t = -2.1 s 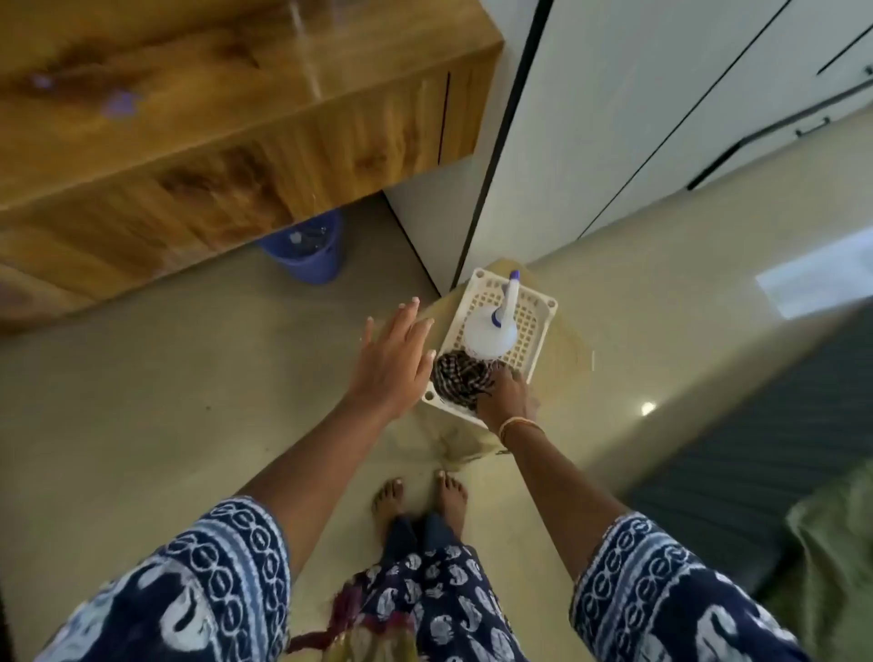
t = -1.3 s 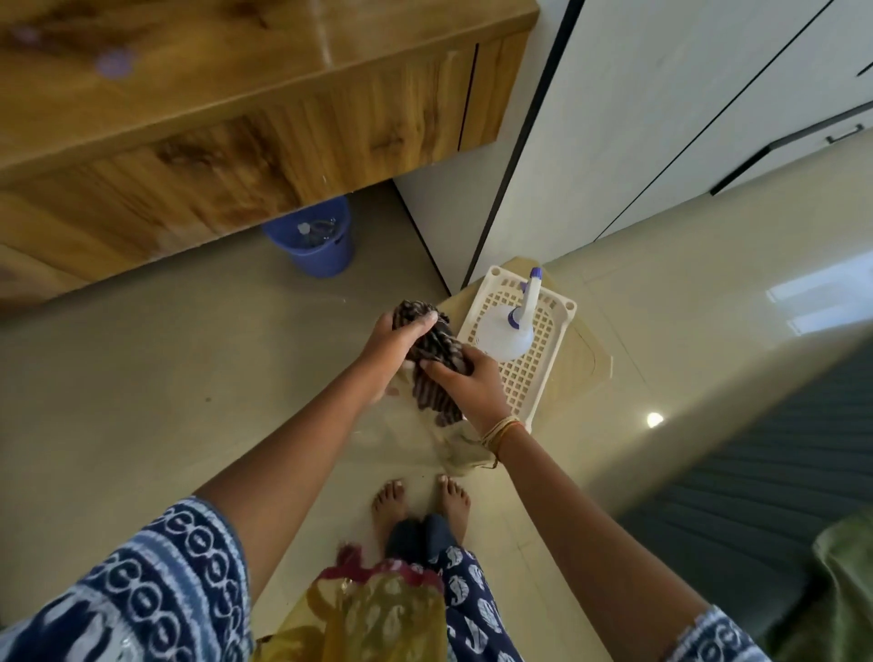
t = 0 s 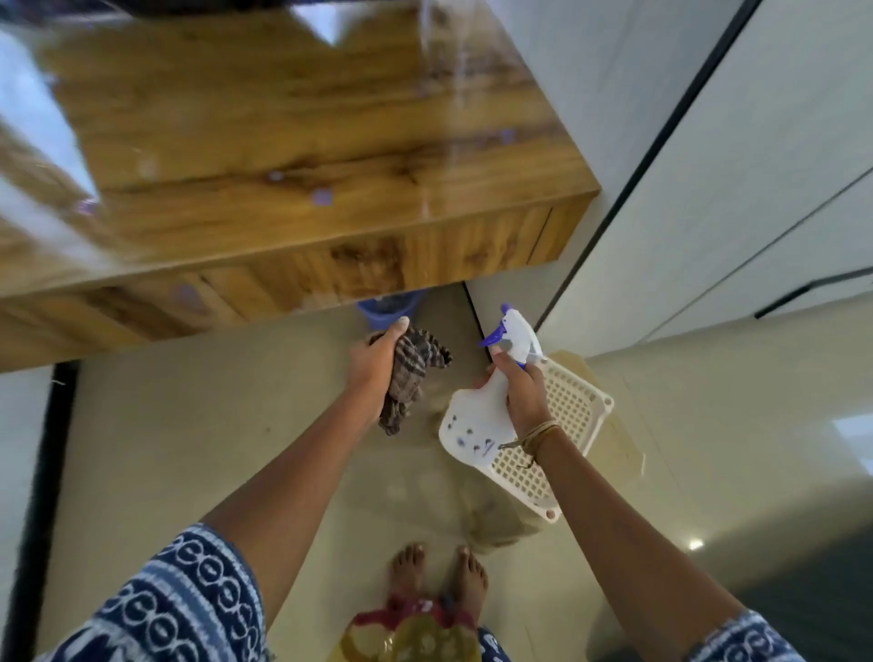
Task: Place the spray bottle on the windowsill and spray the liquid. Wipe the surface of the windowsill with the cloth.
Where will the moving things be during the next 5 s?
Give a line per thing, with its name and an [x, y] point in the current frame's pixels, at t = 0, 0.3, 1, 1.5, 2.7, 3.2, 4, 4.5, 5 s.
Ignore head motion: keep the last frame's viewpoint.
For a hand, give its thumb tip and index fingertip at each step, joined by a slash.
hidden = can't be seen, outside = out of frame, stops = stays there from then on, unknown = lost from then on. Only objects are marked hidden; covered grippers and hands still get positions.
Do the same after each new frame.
dark checked cloth: [409, 371] [258, 319] outside outside outside outside outside outside outside
white spray bottle with blue trigger: [488, 399] [378, 348] [13, 261] outside outside outside outside [10, 103] [27, 103]
left hand: [402, 314]/[396, 344] [270, 255]/[257, 275] outside outside outside outside outside outside outside
right hand: [486, 349]/[478, 364] [336, 261]/[339, 290] outside outside outside outside outside outside outside

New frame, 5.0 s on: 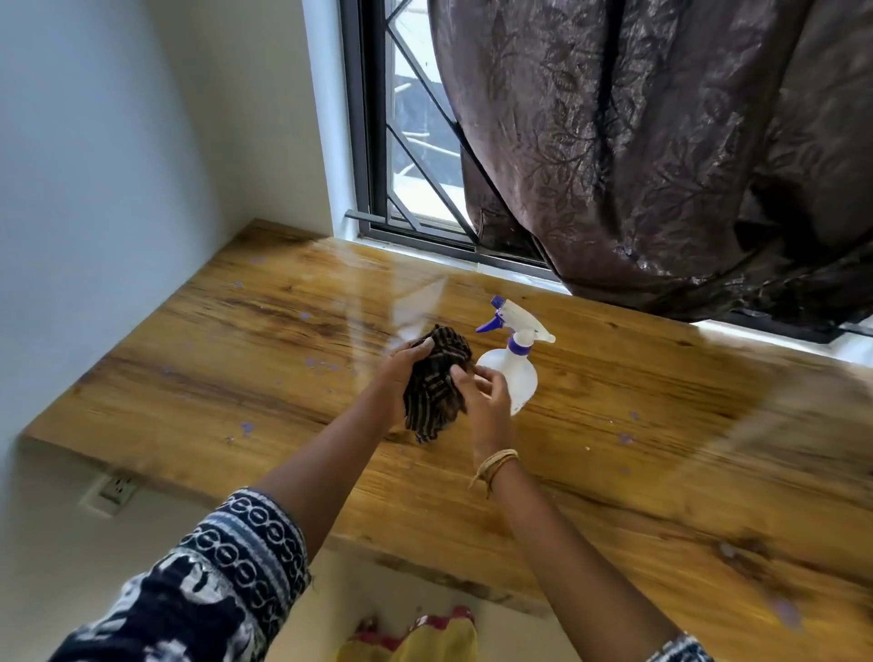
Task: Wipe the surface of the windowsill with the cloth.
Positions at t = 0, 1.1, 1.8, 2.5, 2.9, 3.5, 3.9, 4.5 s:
dark checked cloth: [435, 382] [299, 329] [308, 287] [289, 258] [381, 257] [262, 229] [219, 275] [228, 274]
left hand: [434, 345]/[440, 347] [232, 308]/[240, 309] [208, 310]/[200, 287] stops
right hand: [450, 368]/[463, 367] [289, 300]/[289, 314] [271, 307]/[280, 295] [265, 265]/[276, 258] [360, 254]/[376, 248] [257, 241]/[261, 217] [228, 287]/[212, 276] [231, 288]/[220, 273]

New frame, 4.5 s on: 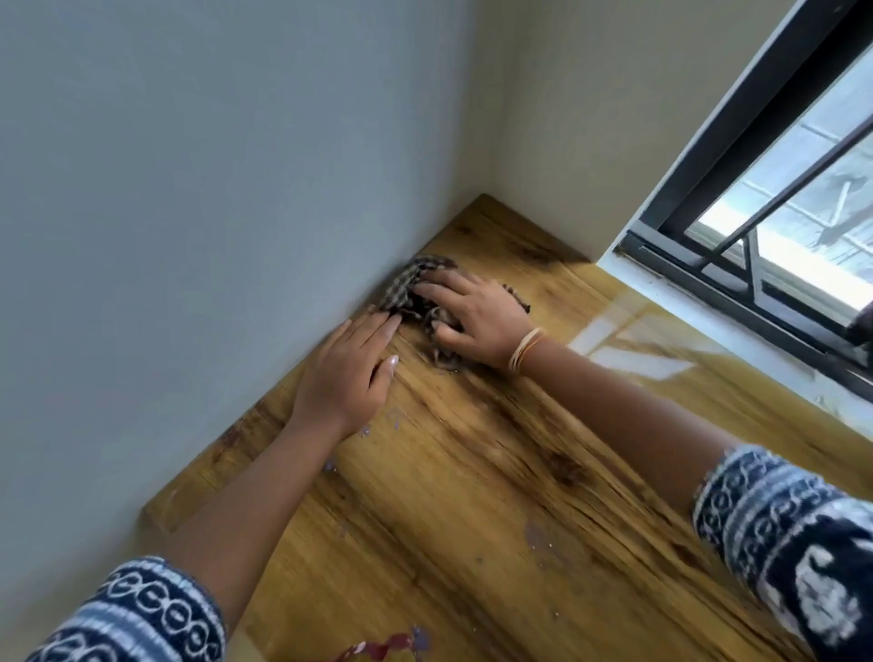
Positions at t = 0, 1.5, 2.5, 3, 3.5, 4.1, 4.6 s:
dark checked cloth: [434, 298] [485, 315] [423, 373] [328, 413] [481, 275] [375, 346] [232, 558]
left hand: [390, 355]/[393, 313] [390, 355]/[392, 311] [212, 534]/[200, 481] [208, 541]/[190, 492] [204, 540]/[181, 491] [153, 636]/[147, 561] [120, 633]/[141, 566]
right hand: [434, 325]/[422, 288] [440, 339]/[467, 302] [419, 404]/[416, 353] [302, 462]/[298, 407] [441, 293]/[457, 261] [348, 374]/[366, 335] [235, 628]/[208, 583]

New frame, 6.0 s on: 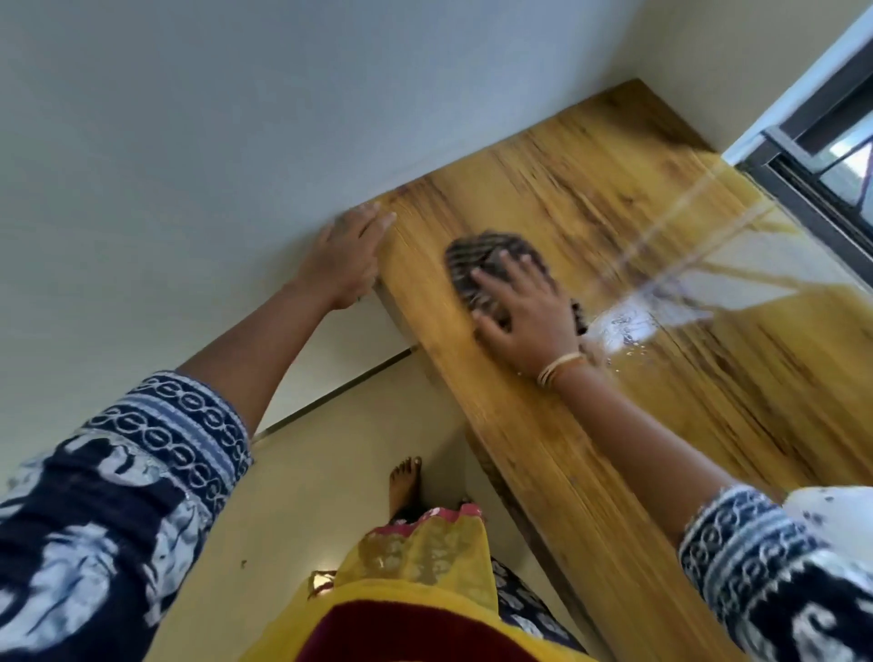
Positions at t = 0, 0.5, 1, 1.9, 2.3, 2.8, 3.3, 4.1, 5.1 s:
dark checked cloth: [499, 276] [723, 252] [525, 357] [530, 331] [603, 272] [603, 299] [658, 236] [657, 213] [732, 191]
left hand: [374, 258]/[389, 212] [438, 266]/[441, 232] [434, 264]/[442, 232] [435, 263]/[442, 231] [434, 263]/[442, 232] [437, 265]/[443, 230] [553, 253]/[551, 208] [616, 260]/[605, 215] [616, 258]/[605, 214]
right hand: [478, 310]/[480, 271] [687, 255]/[707, 233] [524, 403]/[510, 358] [532, 354]/[534, 314] [545, 289]/[565, 263] [578, 332]/[589, 295] [608, 250]/[625, 230] [635, 237]/[642, 209] [696, 190]/[721, 181]

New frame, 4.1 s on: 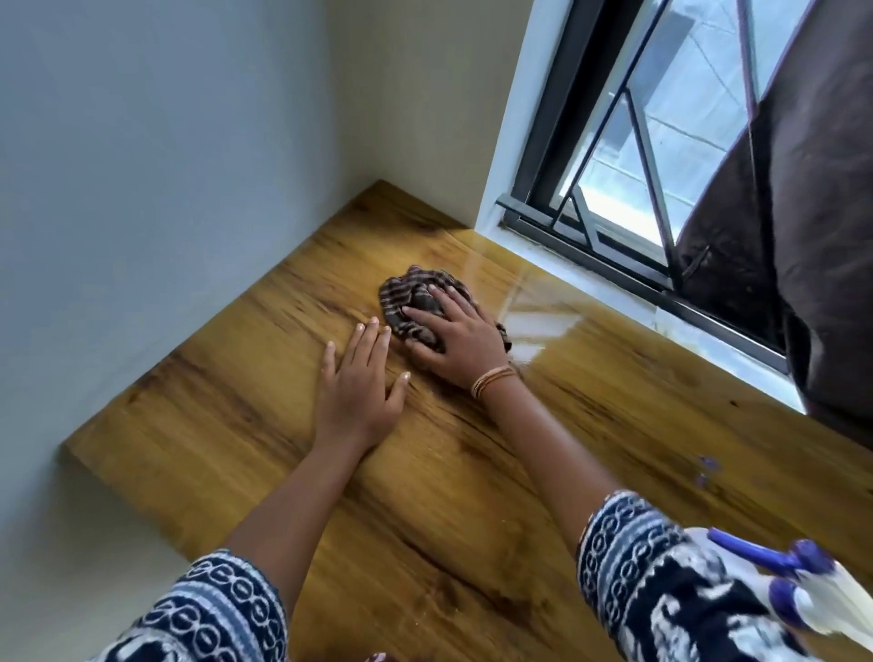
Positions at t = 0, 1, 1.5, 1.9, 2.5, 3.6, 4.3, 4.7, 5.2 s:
dark checked cloth: [430, 307] [491, 261] [360, 244] [384, 196] [544, 314] [463, 350] [387, 332] [341, 371] [545, 414]
left hand: [405, 372]/[381, 327] [404, 370]/[381, 326] [403, 369]/[381, 326] [402, 369]/[381, 325] [403, 370]/[381, 327] [249, 492]/[252, 450] [230, 504]/[252, 469] [231, 505]/[252, 470] [292, 585]/[301, 537]
right hand: [418, 338]/[418, 305] [460, 271]/[481, 253] [348, 272]/[342, 248] [364, 215]/[372, 200] [501, 316]/[529, 297] [454, 377]/[454, 342] [379, 361]/[374, 328] [322, 410]/[317, 371] [513, 440]/[529, 402]

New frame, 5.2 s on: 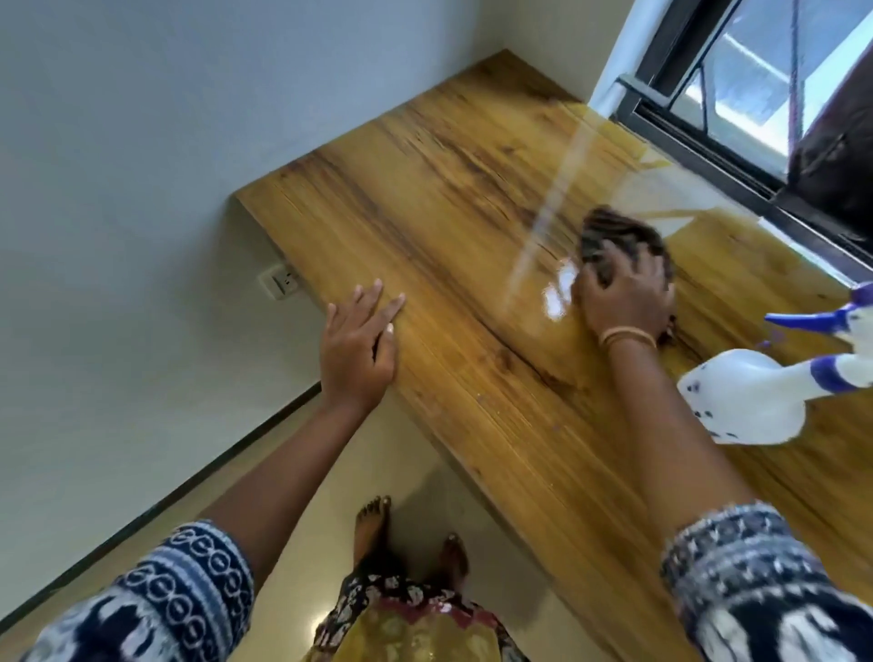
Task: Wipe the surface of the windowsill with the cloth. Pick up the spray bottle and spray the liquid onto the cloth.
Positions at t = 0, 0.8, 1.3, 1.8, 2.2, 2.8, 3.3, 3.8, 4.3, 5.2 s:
dark checked cloth: [623, 257] [589, 282] [456, 488] [734, 611] outside outside outside outside outside [799, 264]
white spray bottle with blue trigger: [769, 390] [769, 390] [769, 390] [769, 390] [769, 390] [745, 360] [794, 404] [777, 391] [755, 393] [583, 239]
left hand: [385, 324]/[397, 295] [393, 363]/[398, 321] [394, 439]/[398, 391] [511, 486]/[566, 438] [757, 458]/[773, 363] [848, 343]/[833, 299] outside outside outside [660, 190]/[672, 162]
right hand: [587, 271]/[609, 252] [537, 303]/[555, 274] [465, 524]/[443, 508] [828, 656]/[792, 617] outside outside outside outside outside outside/[821, 198]

